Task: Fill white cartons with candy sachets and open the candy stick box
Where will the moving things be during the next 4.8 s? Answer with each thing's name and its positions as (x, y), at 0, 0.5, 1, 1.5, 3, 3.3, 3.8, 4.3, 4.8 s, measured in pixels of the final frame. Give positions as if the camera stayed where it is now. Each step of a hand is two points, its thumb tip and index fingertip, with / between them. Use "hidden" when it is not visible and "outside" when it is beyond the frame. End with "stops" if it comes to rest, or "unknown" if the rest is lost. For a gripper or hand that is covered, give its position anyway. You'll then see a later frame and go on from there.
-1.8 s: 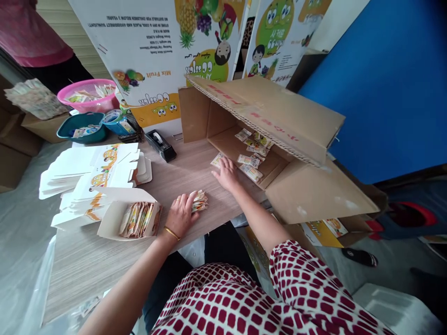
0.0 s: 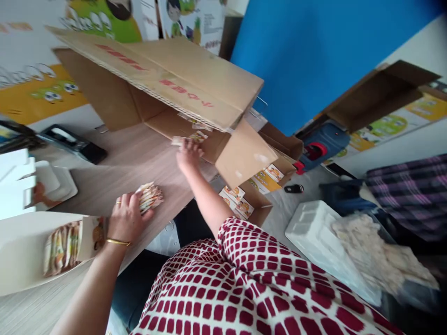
white printed carton: (63, 247) (63, 247) (63, 247) (63, 247) (53, 244) (47, 251) (77, 248) (84, 245) (81, 250)
stack of candy sachets: (149, 197) (151, 198) (150, 197) (151, 196) (59, 241) hidden hidden hidden hidden
candy sachet: (182, 141) (152, 141) (153, 144) (151, 142) hidden hidden hidden hidden hidden
candy sachet: hidden (177, 159) (168, 157) hidden hidden hidden hidden hidden hidden
left hand: (154, 206)/(146, 193) (153, 205)/(145, 194) (150, 206)/(139, 185) (151, 206)/(146, 188) (81, 237)/(29, 233) (29, 264)/outside (130, 258)/(111, 234) (117, 266)/(80, 246) (115, 252)/(114, 234)
right hand: (183, 150)/(187, 141) (151, 150)/(149, 151) (179, 160)/(179, 159) (143, 161)/(142, 157) (47, 206)/(53, 207) (76, 194)/(75, 198) (107, 213)/(97, 210) (94, 226)/(91, 214) (59, 232)/(58, 233)

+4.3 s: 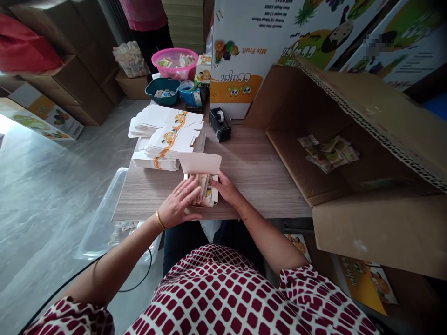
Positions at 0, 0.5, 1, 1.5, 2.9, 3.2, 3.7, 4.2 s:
left hand: (201, 215)/(201, 187) (204, 205)/(211, 193) (202, 206)/(218, 199) (198, 219)/(205, 215) (188, 211)/(188, 208) (189, 210)/(188, 205) (185, 203)/(189, 195) (196, 213)/(199, 198)
right hand: (208, 180)/(205, 170) (202, 171)/(194, 169) (207, 181)/(205, 172) (203, 194)/(193, 180) (204, 205)/(195, 194) (206, 206)/(196, 201) (201, 203)/(184, 202) (213, 210)/(205, 207)

